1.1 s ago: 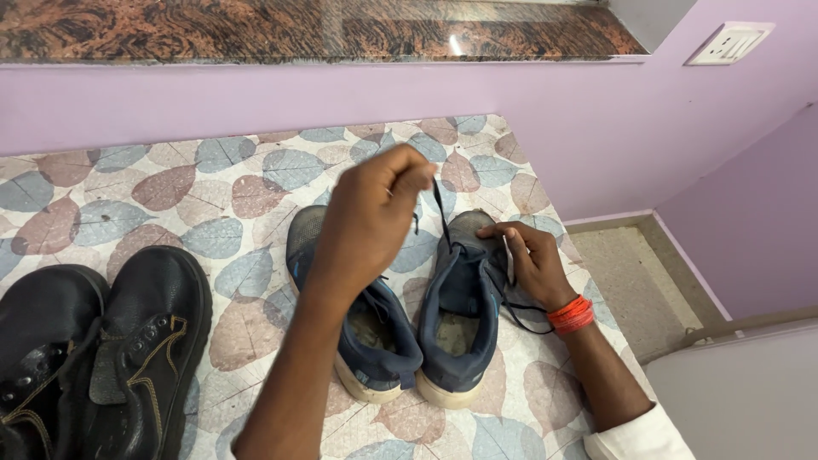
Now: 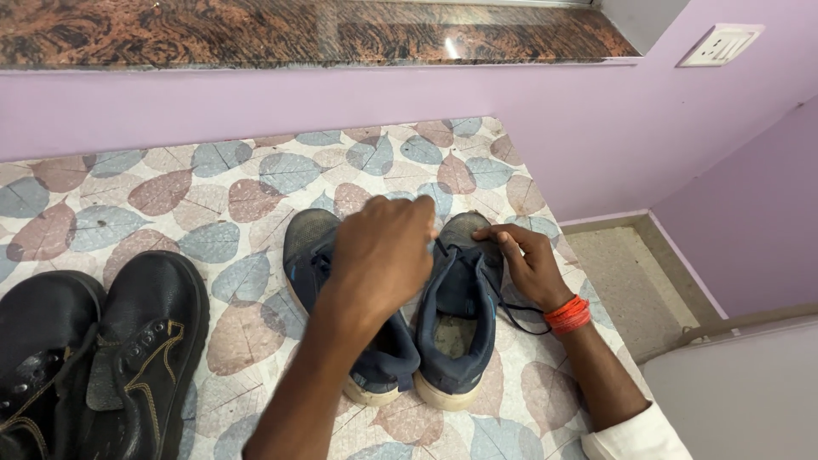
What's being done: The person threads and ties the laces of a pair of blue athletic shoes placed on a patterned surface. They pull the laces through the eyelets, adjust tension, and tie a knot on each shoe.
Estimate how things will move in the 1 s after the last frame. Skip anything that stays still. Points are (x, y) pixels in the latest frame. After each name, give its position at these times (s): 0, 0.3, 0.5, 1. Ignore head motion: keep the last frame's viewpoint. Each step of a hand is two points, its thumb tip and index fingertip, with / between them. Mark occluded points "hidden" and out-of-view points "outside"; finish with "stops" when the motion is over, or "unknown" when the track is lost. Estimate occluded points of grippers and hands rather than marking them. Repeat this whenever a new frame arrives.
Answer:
left hand: (413, 240)/(416, 234) (415, 190)/(405, 204) (424, 183)/(413, 188) (434, 258)/(446, 247)
right hand: (501, 231)/(481, 234) (501, 231)/(480, 234) (494, 237)/(478, 235) (486, 283)/(494, 288)

